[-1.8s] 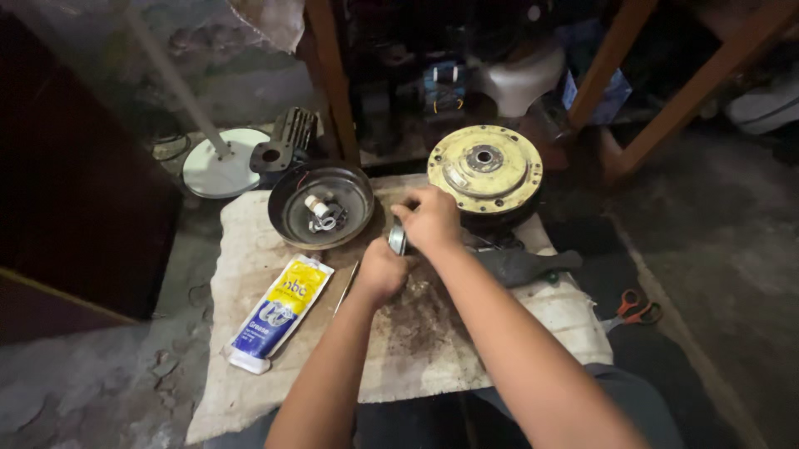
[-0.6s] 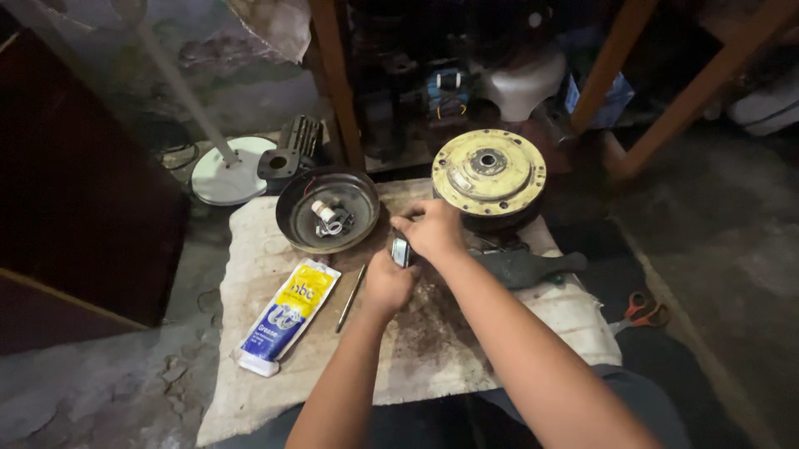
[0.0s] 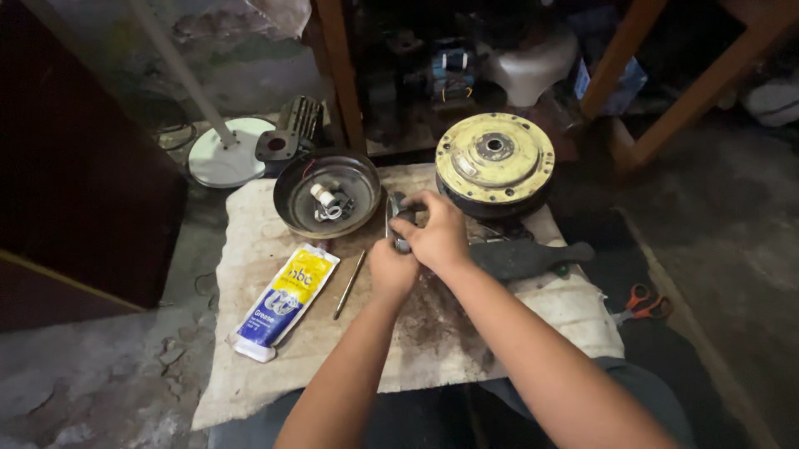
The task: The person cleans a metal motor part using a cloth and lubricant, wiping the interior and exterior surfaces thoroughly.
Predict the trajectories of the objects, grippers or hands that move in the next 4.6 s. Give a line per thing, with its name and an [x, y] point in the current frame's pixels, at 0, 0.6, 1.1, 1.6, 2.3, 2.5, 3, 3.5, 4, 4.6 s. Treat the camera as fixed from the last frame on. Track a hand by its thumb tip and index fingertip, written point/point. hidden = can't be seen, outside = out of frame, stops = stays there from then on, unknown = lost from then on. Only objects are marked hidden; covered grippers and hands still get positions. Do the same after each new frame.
shiny metal ring: [397, 224] [391, 234] [385, 223] [385, 234] [402, 229] [392, 222] [392, 226] [392, 238] [401, 242] [401, 249]
small dark piece of abrasive cloth: [404, 215] [403, 221] [389, 230] [394, 196] [416, 195] [402, 226] [399, 241] [393, 199] [418, 199] [420, 203]
left hand: [417, 245]/[412, 251] [411, 245]/[397, 253] [395, 241]/[398, 242] [398, 245]/[391, 248] [415, 252]/[406, 252] [406, 237]/[399, 245] [399, 238]/[396, 244] [407, 255]/[395, 263] [419, 264]/[407, 264] [421, 273]/[413, 271]
right hand: [394, 223]/[409, 202] [387, 228]/[398, 223] [375, 239]/[387, 233] [379, 199]/[392, 198] [400, 191]/[411, 191] [384, 228]/[396, 226] [384, 240]/[395, 237] [387, 201]/[401, 200] [401, 201]/[414, 199] [404, 203]/[415, 204]

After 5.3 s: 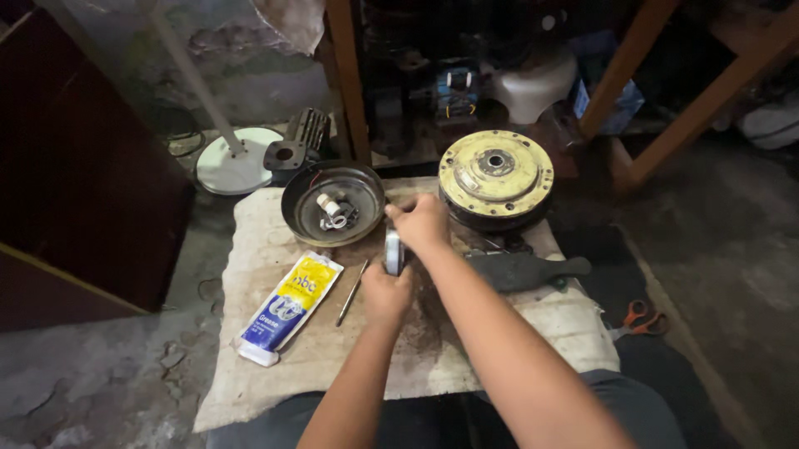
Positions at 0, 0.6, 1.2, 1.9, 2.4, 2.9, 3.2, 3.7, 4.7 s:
shiny metal ring: [395, 249] [414, 233] [425, 220] [429, 224] [428, 222] [435, 229] [433, 229] [430, 214] [437, 225]
small dark piece of abrasive cloth: [397, 207] [424, 215] [437, 230] [438, 228] [441, 226] [445, 208] [437, 201] [437, 211] [447, 205]
left hand: [409, 266]/[399, 266] [427, 241]/[405, 222] [437, 254]/[427, 254] [437, 249]/[425, 257] [432, 247]/[419, 250] [452, 250]/[438, 253] [451, 252]/[437, 256] [430, 227]/[429, 247] [442, 240]/[432, 248]
right hand: [387, 210]/[402, 211] [412, 209]/[421, 208] [420, 236]/[430, 225] [420, 230]/[431, 227] [419, 232]/[444, 221] [436, 216]/[453, 209] [432, 197]/[457, 189] [420, 216]/[446, 196] [436, 210]/[452, 200]

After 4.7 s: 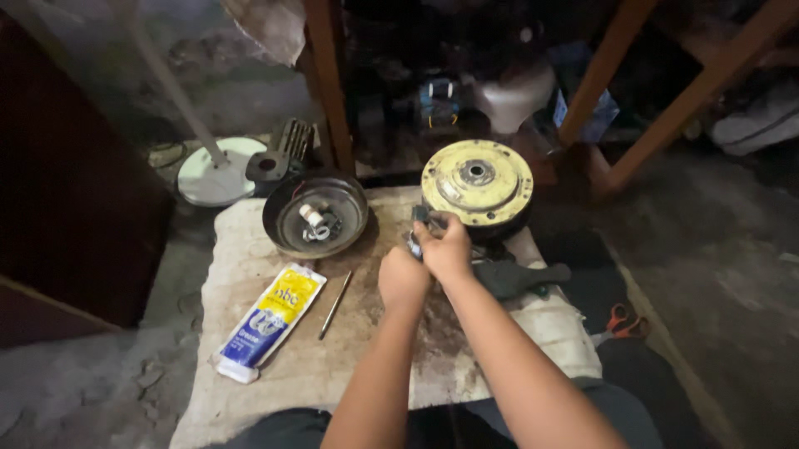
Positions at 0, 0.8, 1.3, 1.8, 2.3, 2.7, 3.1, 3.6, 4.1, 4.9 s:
shiny metal ring: [417, 238] [405, 237] [420, 251] [408, 243] [415, 255] [415, 257] [414, 256] [414, 257] [412, 246] [404, 267]
small dark piece of abrasive cloth: [426, 218] [411, 220] [432, 221] [416, 231] [452, 234] [452, 227] [449, 229] [451, 209] [408, 242] [403, 246]
left hand: [422, 253]/[412, 261] [410, 253]/[408, 261] [434, 279]/[423, 278] [421, 256]/[407, 250] [402, 263]/[393, 244] [397, 266]/[391, 249] [393, 259]/[395, 246] [395, 269]/[396, 256] [403, 270]/[399, 265] [401, 267]/[392, 261]
right hand: [415, 224]/[431, 213] [404, 223]/[413, 224] [425, 218]/[441, 212] [407, 234]/[416, 229] [483, 213]/[457, 215] [466, 243]/[451, 211] [463, 229]/[453, 217] [459, 212]/[455, 199] [400, 276]/[393, 258] [400, 250]/[399, 242]

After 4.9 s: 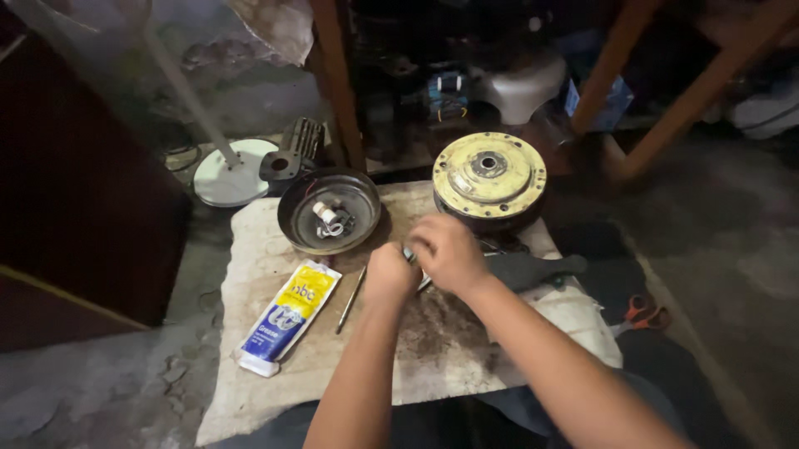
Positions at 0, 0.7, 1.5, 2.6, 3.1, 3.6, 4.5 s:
small dark piece of abrasive cloth: [417, 241] [421, 240] [425, 232] [447, 219] [425, 238] [431, 258] [427, 222]
left hand: [416, 261]/[406, 256] [416, 270]/[414, 256] [412, 272]/[407, 262] [403, 271]/[399, 261] [409, 268]/[403, 261] [408, 268]/[396, 265] [403, 274]/[399, 264]
right hand: [414, 244]/[413, 237] [417, 251]/[414, 237] [417, 243]/[421, 229] [435, 215]/[442, 215] [413, 240]/[421, 236] [428, 261]/[430, 242] [431, 223]/[426, 210]

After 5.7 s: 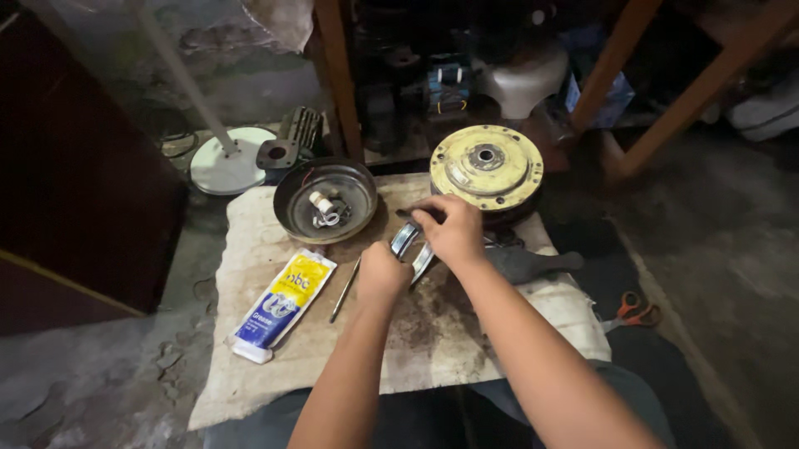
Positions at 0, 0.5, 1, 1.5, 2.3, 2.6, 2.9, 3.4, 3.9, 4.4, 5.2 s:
shiny metal ring: [415, 247] [416, 248] [428, 244] [420, 245] [417, 246] [422, 237] [422, 238] [423, 240] [431, 235] [426, 238] [425, 244]
small dark piece of abrasive cloth: [418, 213] [423, 201] [442, 198] [423, 198] [426, 190] [427, 187] [428, 189] [430, 193] [435, 184] [437, 190] [427, 211]
left hand: [402, 264]/[394, 257] [416, 258]/[405, 260] [421, 272]/[415, 262] [418, 264]/[412, 259] [419, 252]/[411, 250] [418, 263]/[416, 255] [424, 246]/[414, 254] [421, 265]/[415, 258] [438, 261]/[429, 254] [423, 264]/[417, 255] [417, 257]/[412, 248]
right hand: [414, 215]/[416, 203] [415, 204]/[426, 196] [434, 203]/[446, 199] [415, 204]/[424, 198] [414, 209]/[425, 198] [420, 194]/[426, 189] [404, 220]/[415, 212] [422, 197]/[431, 194] [428, 191]/[436, 188] [430, 194]/[440, 193] [426, 216]/[432, 212]

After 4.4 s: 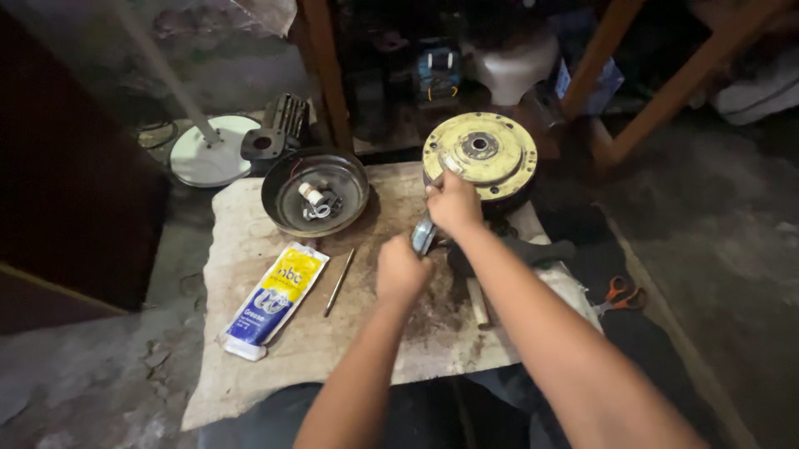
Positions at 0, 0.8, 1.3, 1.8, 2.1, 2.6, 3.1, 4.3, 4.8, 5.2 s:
shiny metal ring: [424, 232] [423, 237] [417, 246] [417, 240] [416, 235] [418, 238] [414, 234] [412, 248] stops
small dark piece of abrasive cloth: [434, 183] [426, 205] [421, 221] [422, 215] [420, 232] [431, 222] [414, 241] [436, 201] [428, 213] [421, 224]
left hand: [422, 258]/[415, 249] [416, 251]/[411, 242] [416, 243]/[409, 234] [420, 251]/[411, 240] [425, 239]/[411, 240] [424, 241]/[414, 236] [411, 235]/[415, 237] [396, 273]/[395, 252] [416, 274]/[413, 261] [421, 256]/[412, 254]
right hand: [428, 187]/[438, 186] [424, 210]/[431, 206] [412, 229]/[420, 224] [410, 218]/[419, 215] [417, 234]/[425, 232] [423, 219]/[429, 219] [403, 244]/[416, 244] [429, 209]/[437, 215] [416, 211]/[427, 213] [412, 214]/[423, 216]

